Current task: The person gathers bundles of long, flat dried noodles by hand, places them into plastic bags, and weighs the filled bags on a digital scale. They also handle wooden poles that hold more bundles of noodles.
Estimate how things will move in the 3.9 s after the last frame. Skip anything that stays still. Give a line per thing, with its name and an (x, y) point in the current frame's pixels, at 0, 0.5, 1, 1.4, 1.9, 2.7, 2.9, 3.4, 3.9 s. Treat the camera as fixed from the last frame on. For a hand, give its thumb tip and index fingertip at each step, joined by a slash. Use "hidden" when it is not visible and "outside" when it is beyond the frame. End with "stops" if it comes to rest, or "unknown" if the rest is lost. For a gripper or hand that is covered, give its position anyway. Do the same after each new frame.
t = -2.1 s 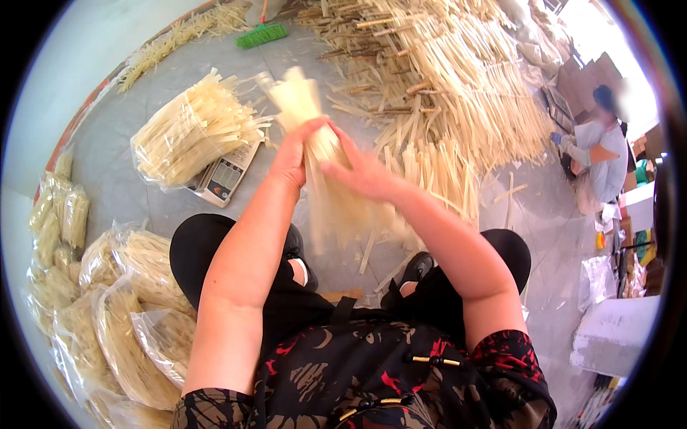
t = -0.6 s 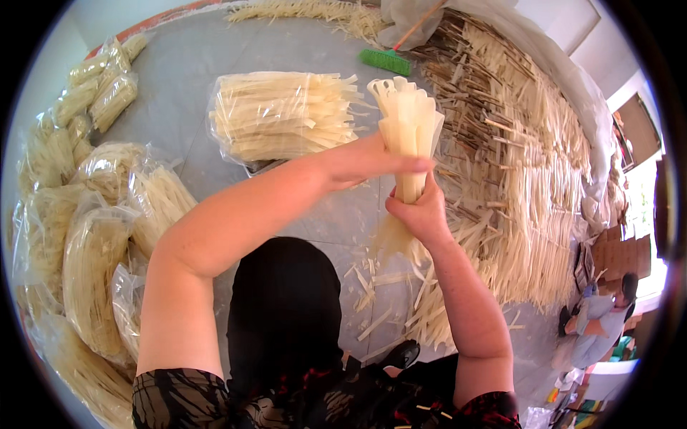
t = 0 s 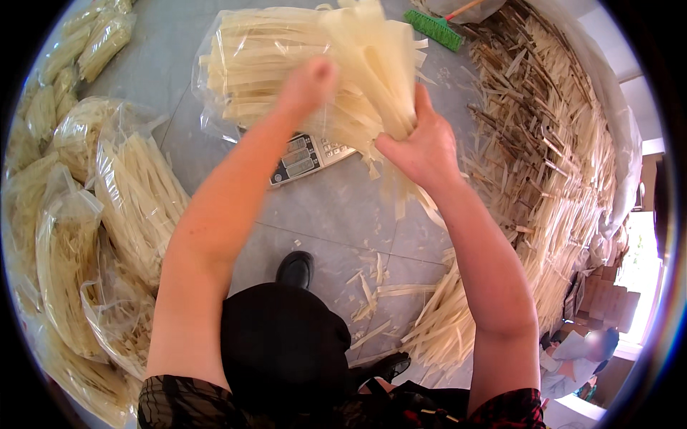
clear plastic bag of noodles: (274, 70) (270, 70) (282, 73) (283, 78) (279, 82) (286, 80) (290, 84) stops
thick bundle of flat noodles: (391, 107) (369, 106) (386, 109) (379, 117) (361, 113) (346, 111) (331, 112) hidden hidden
single noodle strip: hidden hidden hidden hidden hidden hidden hidden (413, 116) (434, 244)
left hand: (330, 74)/(325, 76) (290, 66)/(293, 55) (313, 104)/(326, 74) (323, 113)/(339, 84) (313, 114)/(324, 81) (324, 107)/(333, 85) (171, 47)/(160, 49) (190, 79)/(185, 58) (308, 257)/(317, 256)
right hand: (388, 137)/(404, 91) (381, 131)/(383, 97) (403, 119)/(398, 92) (385, 119)/(375, 92) (393, 124)/(386, 88) (357, 124)/(366, 99) (371, 125)/(386, 102) (416, 132)/(418, 122) (433, 276)/(432, 277)

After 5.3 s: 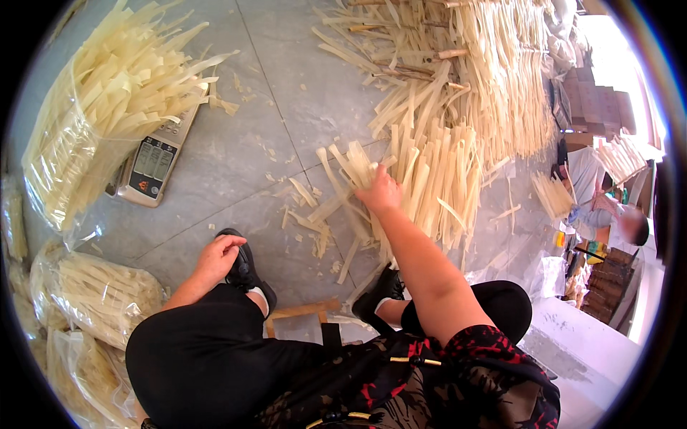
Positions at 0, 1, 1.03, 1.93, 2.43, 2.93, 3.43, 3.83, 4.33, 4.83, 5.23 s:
clear plastic bag of noodles: (102, 116) (102, 116) (102, 116) (102, 116) (102, 116) (102, 116) (102, 116) (102, 116) (102, 116) (91, 117) (90, 126)
medium bundle of flat noodles: (374, 195) (340, 194) (340, 194) (425, 197) (470, 311) (444, 320) (442, 343) (437, 324) (396, 366) (280, 66) (118, 59)
left hand: (235, 247)/(243, 241) (239, 243)/(247, 238) (239, 243)/(246, 238) (211, 177)/(228, 148) (503, 325)/(509, 264) (476, 333)/(477, 281) (510, 316)/(502, 291) (560, 318)/(524, 227) unknown
right hand: (355, 193)/(382, 165) (321, 193)/(336, 175) (322, 193)/(339, 175) (420, 186)/(422, 163) (510, 307)/(504, 210) (593, 236)/(566, 169) (521, 263)/(496, 200) (404, 341)/(512, 245) (352, 334)/(474, 181) (268, 106)/(261, 16) (146, 69)/(103, 41)

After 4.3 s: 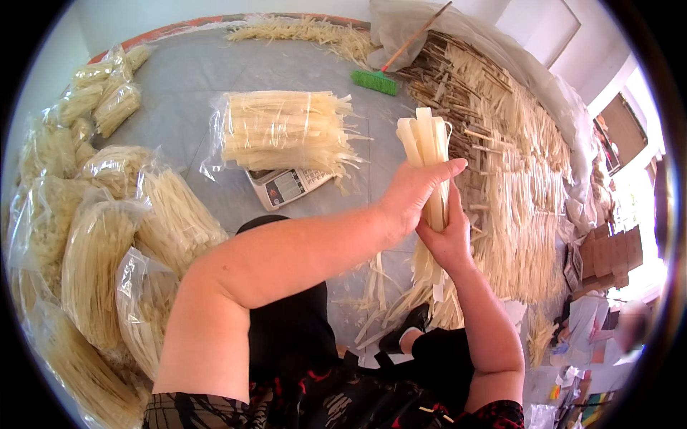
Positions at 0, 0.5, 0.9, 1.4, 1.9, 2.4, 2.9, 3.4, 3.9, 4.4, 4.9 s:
medium bundle of flat noodles: (435, 198) (407, 170) (339, 122) (328, 117) (318, 118) (321, 119) hidden hidden hidden hidden hidden
small bundle of flat noodles: hidden hidden hidden hidden hidden hidden hidden hidden (428, 283) (423, 270) (356, 238)
left hand: (459, 164)/(453, 160) (310, 113)/(297, 113) (288, 105)/(290, 107) (303, 112)/(300, 108) (309, 111)/(307, 108) (311, 114)/(312, 111) (317, 252)/(320, 252) (308, 272)/(310, 272) (305, 268)/(307, 269) (307, 264)/(309, 265) (350, 207)/(357, 205)
right hand: (419, 219)/(446, 174) (399, 180)/(407, 151) (348, 138)/(336, 107) (344, 124)/(315, 107) (346, 122)/(333, 112) (336, 128)/(329, 118) (376, 220)/(381, 212) (395, 270)/(399, 260) (424, 285)/(431, 289) (422, 256)/(437, 254) (354, 243)/(357, 235)

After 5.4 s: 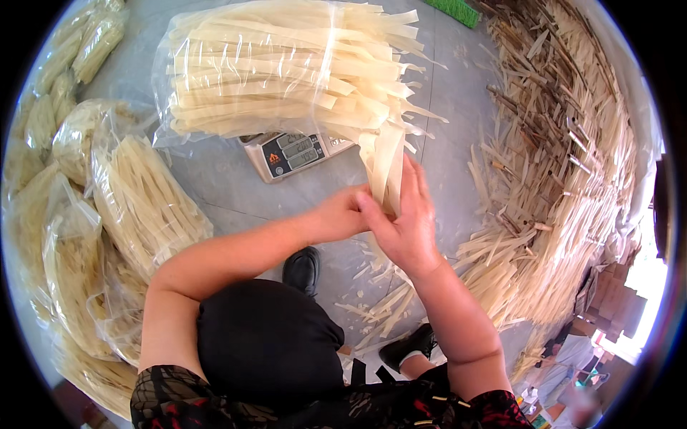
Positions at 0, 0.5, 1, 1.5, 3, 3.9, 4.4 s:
small bundle of flat noodles: (384, 198) (376, 194) (369, 185) (344, 183) (413, 92) (347, 48) hidden
left hand: (388, 225)/(394, 211) (378, 181)/(395, 180) (360, 150)/(386, 156) (362, 156)/(375, 147) (318, 50)/(312, 46) (319, 67)/(318, 54) (311, 290)/(312, 286)
right hand: (372, 193)/(387, 158) (400, 199)/(396, 177) (385, 224)/(383, 210) (444, 263)/(480, 237) (449, 124)/(427, 79) (356, 56)/(350, 25) (388, 264)/(393, 237)

